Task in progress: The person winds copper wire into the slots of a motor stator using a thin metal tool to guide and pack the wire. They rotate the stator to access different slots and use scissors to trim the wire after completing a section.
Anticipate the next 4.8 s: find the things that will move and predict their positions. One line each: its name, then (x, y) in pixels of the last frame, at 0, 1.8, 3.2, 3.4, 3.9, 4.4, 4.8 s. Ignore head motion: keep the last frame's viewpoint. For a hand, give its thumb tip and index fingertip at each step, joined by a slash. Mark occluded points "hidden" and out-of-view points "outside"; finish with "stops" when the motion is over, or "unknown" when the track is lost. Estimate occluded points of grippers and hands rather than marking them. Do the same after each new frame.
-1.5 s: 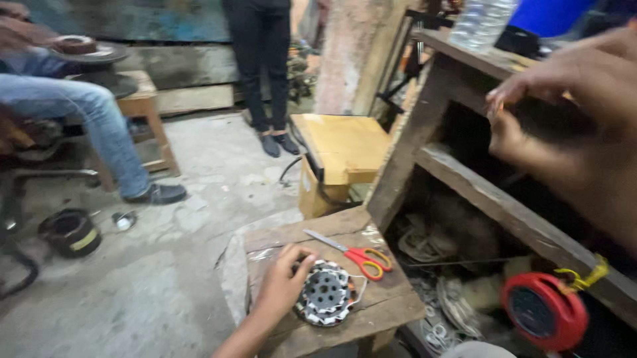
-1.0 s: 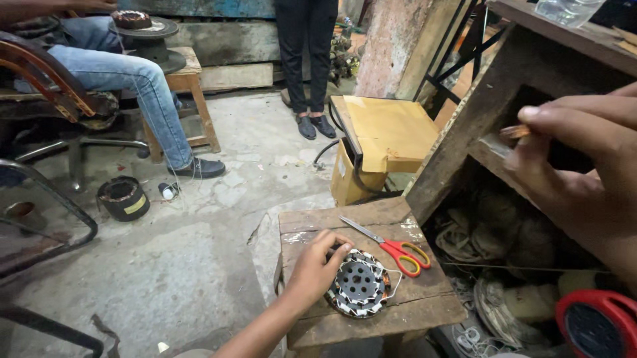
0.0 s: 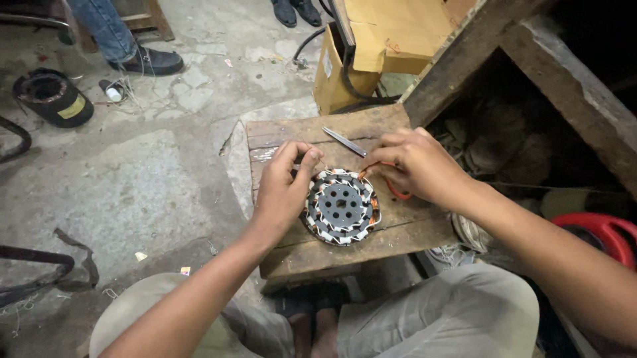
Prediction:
white binding string: (378, 214) (378, 214) (416, 220) (445, 208) (413, 210) (405, 217) (405, 217)
thin copper wire needle tool: (366, 172) hidden hidden hidden (419, 231) (392, 231) (396, 232)
left hand: (316, 151)/(316, 156) (324, 161)/(322, 159) (371, 227)/(373, 210) (378, 234)/(375, 222) (361, 252)/(380, 234) (366, 228)/(373, 214) (361, 216)/(363, 205)
right hand: (371, 177)/(363, 168) (577, 229)/(620, 164) (442, 263)/(447, 268) (511, 236)/(512, 245) (406, 231)/(406, 221) (404, 240)/(408, 234) (404, 240)/(410, 234)

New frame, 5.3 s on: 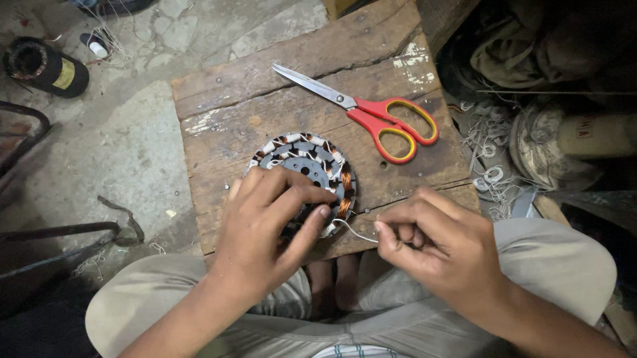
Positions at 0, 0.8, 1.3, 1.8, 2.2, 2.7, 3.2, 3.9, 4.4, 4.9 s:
white binding string: (358, 236) (354, 229) (345, 220) (352, 229) (354, 225) (353, 223) (348, 221) (361, 229) (361, 224) (361, 221)
left hand: (322, 213)/(325, 198) (321, 223)/(334, 196) (330, 215)/(329, 195) (325, 226)/(334, 203) (325, 227)/(328, 209) (326, 228)/(328, 211) (327, 223)/(327, 195) (328, 226)/(320, 195) stops
right hand: (381, 229)/(388, 220) (379, 229)/(391, 221) (370, 229)/(375, 218) (372, 222)/(378, 211) (375, 216)/(382, 204) (371, 221)/(375, 209) (366, 228)/(369, 214) (383, 224)/(385, 212) (395, 232)/(385, 213) (398, 228)/(383, 213)

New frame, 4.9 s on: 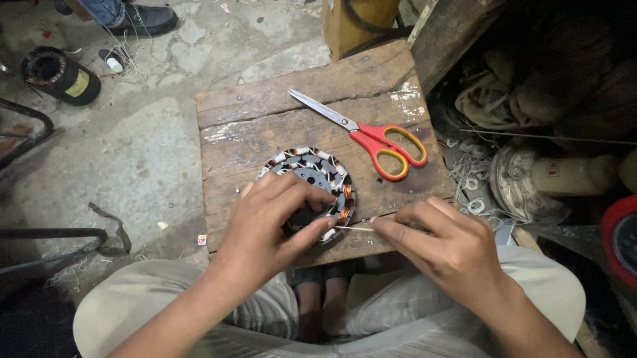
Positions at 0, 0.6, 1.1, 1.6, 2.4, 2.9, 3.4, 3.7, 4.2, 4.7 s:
right hand: (388, 235)/(375, 219) (397, 238)/(374, 219) (369, 237)/(365, 224) (368, 235)/(370, 223) (365, 230)/(371, 222) (369, 226)/(374, 216) (376, 228)/(376, 214) (386, 232)/(379, 215) (392, 231)/(375, 212) (364, 232)/(364, 225)

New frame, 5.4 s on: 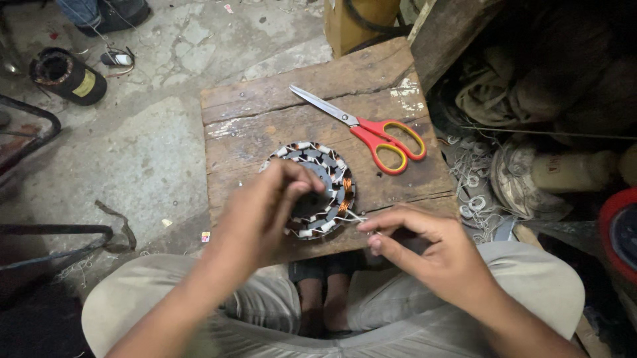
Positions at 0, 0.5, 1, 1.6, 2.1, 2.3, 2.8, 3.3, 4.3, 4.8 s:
round motor stator with copper coils: (310, 191) (310, 191) (310, 191) (301, 191) (291, 187) (289, 189) (305, 188) (309, 182) stops
white binding string: (350, 219) (345, 215) (360, 251) (364, 233) (361, 236) (361, 236) (382, 231) (374, 226) (366, 221) (360, 219)
thin copper wire needle tool: (356, 215) hidden hidden (427, 207) (424, 187) (423, 181) (375, 209) (376, 206) (367, 220) (365, 220)
left hand: (305, 187)/(304, 186) (268, 219)/(270, 223) (385, 334)/(390, 302) (350, 240)/(333, 171) (335, 226)/(321, 189) (337, 224)/(326, 192) (348, 232)/(339, 227) (347, 232)/(351, 215) (342, 233)/(350, 211) (349, 222)/(331, 193)
right hand: (374, 245)/(366, 226) (366, 235)/(363, 218) (388, 341)/(368, 329) (449, 219)/(430, 242) (329, 104)/(336, 127) (436, 194)/(435, 214) (406, 224)/(397, 205) (400, 221)/(399, 195) (385, 234)/(385, 218) (384, 232)/(387, 214)

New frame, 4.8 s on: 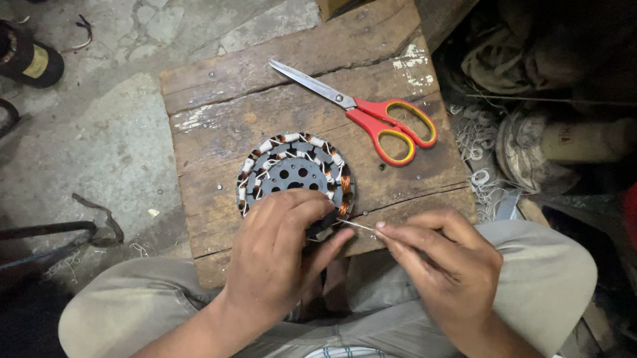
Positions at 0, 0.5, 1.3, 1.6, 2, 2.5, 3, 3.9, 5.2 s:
round motor stator with copper coils: (296, 188) (295, 189) (294, 188) (296, 189) (296, 190) (297, 191) (295, 198) stops
white binding string: (358, 225) (359, 226) (358, 229) (354, 229) (351, 228) (351, 229) (340, 220) (341, 217) (365, 251)
thin copper wire needle tool: (363, 226) (365, 227) (364, 217) (360, 218) (354, 215) hidden hidden hidden hidden
left hand: (345, 234)/(323, 205) (345, 235)/(326, 204) (345, 235)/(326, 204) (346, 238)/(326, 203) (314, 226)/(322, 193) (318, 222)/(327, 196) (317, 213)/(318, 199) (277, 157)/(287, 165) (346, 316)/(346, 269)
right hand: (386, 238)/(389, 220) (386, 236)/(393, 219) (381, 238)/(380, 223) (375, 237)/(371, 223) (370, 234)/(365, 217) (369, 239)/(353, 215) (357, 234)/(353, 209) (363, 233)/(356, 223) (414, 260)/(415, 257)

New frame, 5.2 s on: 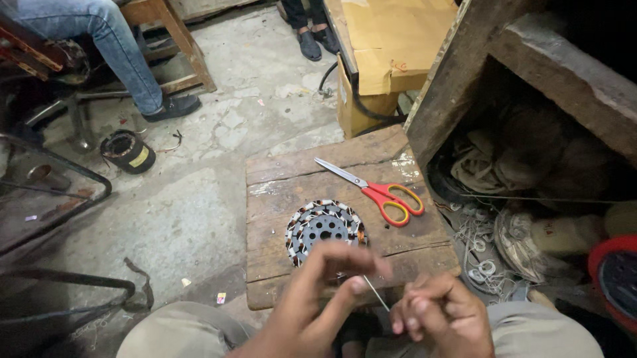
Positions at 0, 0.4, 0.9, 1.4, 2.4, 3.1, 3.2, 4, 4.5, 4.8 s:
white binding string: (376, 293) (383, 285) (395, 278) (376, 276) (376, 275) (379, 278) (375, 276) (374, 277) stops
thin copper wire needle tool: hidden hidden (418, 248) (374, 261) (376, 266) hidden hidden hidden hidden hidden
left hand: (361, 288)/(361, 262) (355, 273)/(353, 259) (357, 283)/(362, 266) (361, 273)/(349, 241) (362, 270)/(366, 237) (359, 265)/(358, 254) (354, 262)/(355, 252) (342, 250)/(346, 235) stops
right hand: (416, 303)/(416, 300) (443, 281)/(444, 285) (444, 258)/(439, 247) (394, 280)/(388, 263) (391, 276)/(392, 263) (392, 280)/(396, 271) (392, 282)/(396, 275) (395, 283)/(399, 280) (391, 283)/(394, 276) (391, 283)/(392, 277)

